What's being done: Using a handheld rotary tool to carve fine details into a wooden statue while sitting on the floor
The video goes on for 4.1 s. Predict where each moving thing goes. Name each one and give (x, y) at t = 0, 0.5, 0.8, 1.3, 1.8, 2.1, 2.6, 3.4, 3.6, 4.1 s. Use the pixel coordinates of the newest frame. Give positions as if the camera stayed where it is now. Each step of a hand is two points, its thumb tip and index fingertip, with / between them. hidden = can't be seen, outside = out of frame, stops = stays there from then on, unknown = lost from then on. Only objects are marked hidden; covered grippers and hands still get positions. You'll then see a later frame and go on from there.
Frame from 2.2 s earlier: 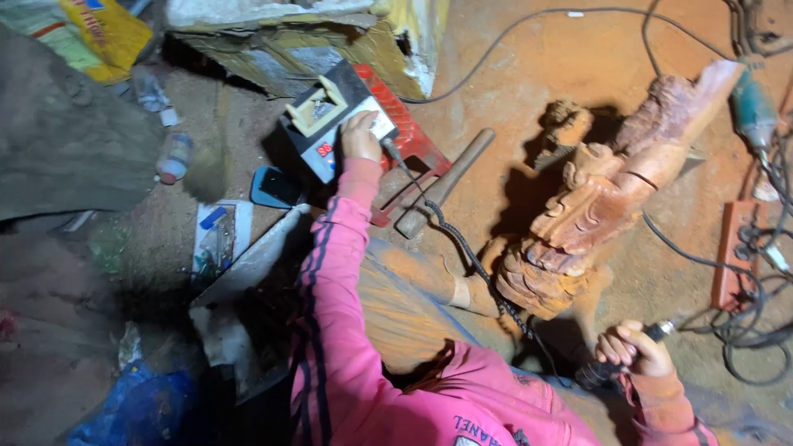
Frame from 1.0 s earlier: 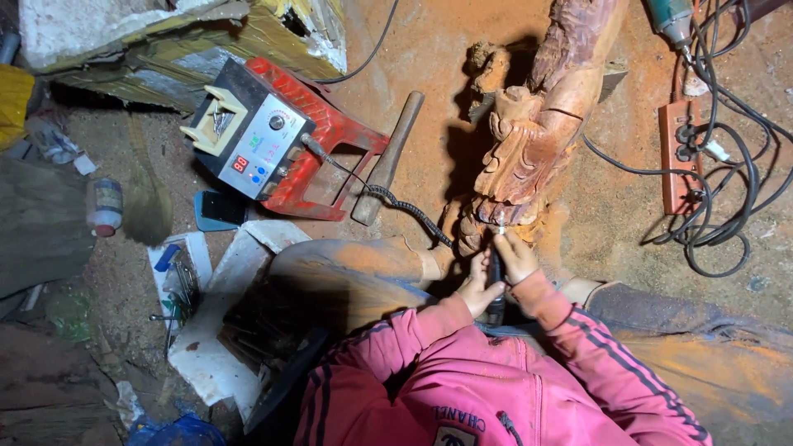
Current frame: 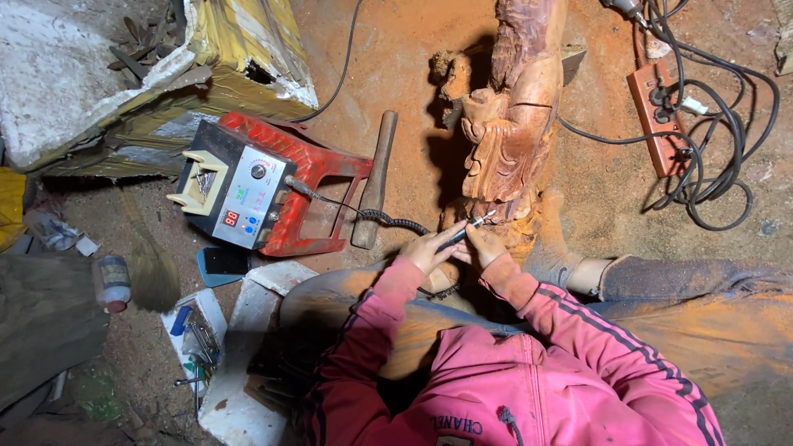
black handheld rotary carving tool: (455, 238) (456, 237) (455, 236) (456, 237) (464, 255) (470, 260) (493, 263) (490, 264) (488, 266) (479, 267)
left hand: (455, 251)/(463, 224) (459, 250)/(464, 227) (459, 250)/(464, 223) (458, 251)/(463, 226) (462, 266)/(472, 240) (474, 273)/(480, 241) (494, 277)/(492, 241) (492, 277)/(493, 243) (491, 282)/(488, 245) (493, 284)/(491, 245)
right hand: (468, 224)/(462, 235) (471, 223)/(466, 235) (470, 222)/(466, 233) (471, 223)/(468, 235) (477, 238)/(472, 245) (483, 235)/(475, 241) (493, 228)/(487, 235) (501, 226)/(487, 235) (496, 231)/(485, 238) (480, 235)/(465, 243)

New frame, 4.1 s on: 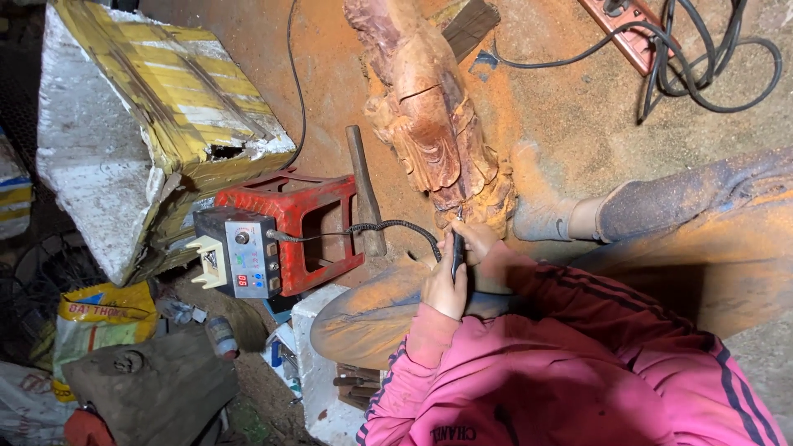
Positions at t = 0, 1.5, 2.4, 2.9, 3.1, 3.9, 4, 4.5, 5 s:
left hand: (466, 267)/(451, 230) (453, 268)/(447, 234) (472, 269)/(454, 236) (470, 270)/(451, 237) (466, 273)/(450, 240) (459, 273)/(445, 239) (467, 272)/(450, 237) (453, 282)/(438, 244) (450, 287)/(435, 251)
right hand: (450, 218)/(446, 228) (446, 224)/(445, 234) (453, 226)/(454, 246) (449, 227)/(451, 248) (448, 227)/(452, 249) (446, 228)/(451, 247) (454, 233)/(462, 235) (457, 223)/(452, 237) (451, 231)/(447, 242)

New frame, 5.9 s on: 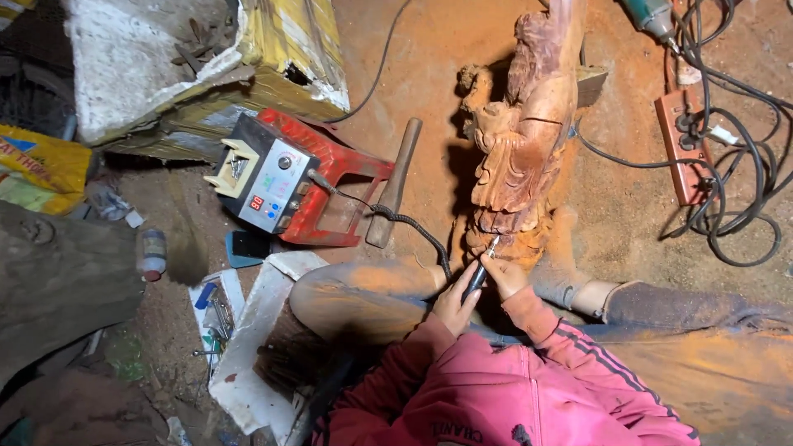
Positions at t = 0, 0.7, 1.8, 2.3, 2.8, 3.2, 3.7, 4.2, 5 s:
black handheld rotary carving tool: (476, 278) (450, 271) (496, 266) (494, 267) (506, 267) (504, 269) (502, 272) (508, 267) (506, 246)
left hand: (477, 292)/(476, 261) (448, 276)/(463, 275) (496, 281)/(493, 250) (496, 280)/(491, 247) (502, 279)/(502, 249) (503, 283)/(501, 253) (509, 284)/(507, 251) (514, 279)/(512, 247) (512, 262)/(510, 227)
right hand: (479, 254)/(479, 275) (536, 293)/(525, 300) (497, 248)/(498, 266) (494, 241)/(495, 261) (512, 243)/(507, 263) (509, 248)/(503, 268) (507, 252)/(502, 270) (515, 248)/(512, 268) (513, 222)/(506, 232)

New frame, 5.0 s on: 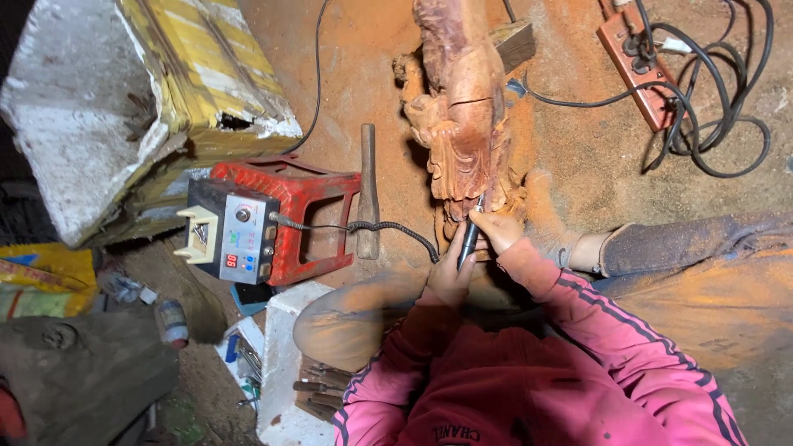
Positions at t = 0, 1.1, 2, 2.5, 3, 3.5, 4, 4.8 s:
black handheld rotary carving tool: (468, 240) (550, 212) (544, 209) (552, 206) stops
left hand: (475, 258)/(464, 224) (586, 229)/(580, 212) (597, 212)/(584, 201) (602, 208)/(583, 197) (605, 211)/(581, 200) (610, 215)/(587, 199) (614, 211)/(591, 196) (614, 208)/(591, 196)
right hand: (471, 214)/(469, 224) (517, 209)/(530, 201) (511, 215)/(524, 209) (514, 214)/(527, 209) (513, 219)/(526, 210) (516, 216)/(532, 209) stops

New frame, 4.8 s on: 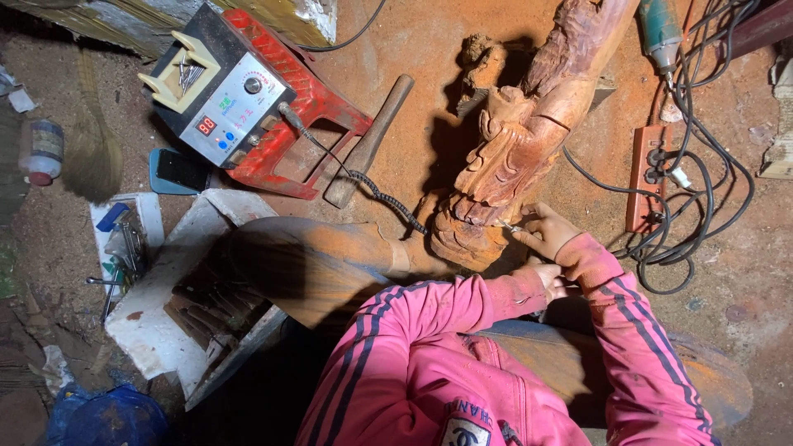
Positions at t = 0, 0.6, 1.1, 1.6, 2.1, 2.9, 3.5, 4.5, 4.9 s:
black handheld rotary carving tool: (535, 240) (537, 238) (532, 234) (530, 236) (532, 235) (536, 232) (554, 254) (420, 208) (421, 206)
left hand: (569, 270)/(552, 250) (560, 270)/(550, 257) (552, 282)/(547, 270) (553, 280)/(551, 276) (547, 264)/(548, 271) (543, 264)/(535, 255) (575, 284)/(570, 259) (419, 218)/(417, 206) (417, 218)/(417, 205)
right hand: (514, 238)/(524, 239) (517, 235)/(528, 233) (513, 228)/(521, 222) (509, 235)/(518, 228) (512, 233)/(521, 229) (516, 227)/(524, 223) (535, 241)/(543, 243) (437, 202)/(428, 213) (436, 203)/(430, 213)

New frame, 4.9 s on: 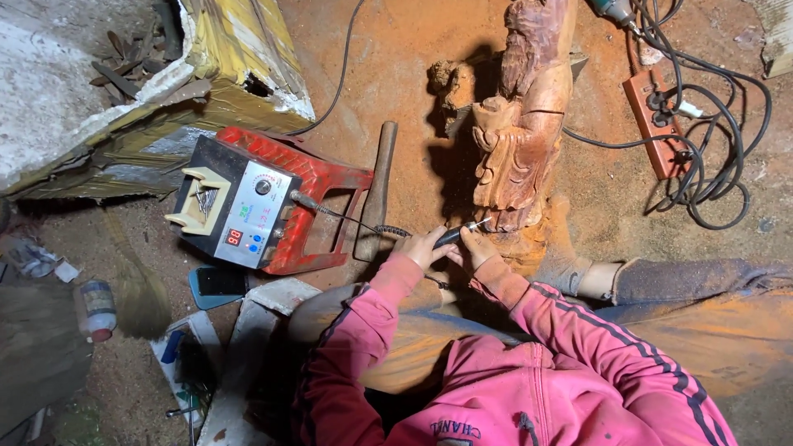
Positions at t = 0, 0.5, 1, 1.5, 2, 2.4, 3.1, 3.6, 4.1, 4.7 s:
black handheld rotary carving tool: (450, 235) (447, 235) (448, 235) (478, 271) (512, 280) (516, 277) (502, 282) (489, 279) (480, 270) (474, 265)
left hand: (451, 248)/(446, 235) (451, 246)/(444, 232) (451, 246)/(445, 231) (479, 277)/(481, 281) (508, 267)/(505, 271) (510, 262)/(508, 262) (498, 261)/(493, 266) (490, 260)/(489, 266) (486, 257)/(481, 257) (477, 267)/(482, 276)
right hand: (463, 227)/(460, 238) (463, 223)/(460, 236) (463, 222)/(463, 238) (475, 256)/(484, 271) (491, 249)/(510, 260) (495, 243)/(517, 256) (492, 244)/(510, 261) (484, 242)/(501, 260) (482, 237)/(498, 258) (477, 245)/(487, 264)

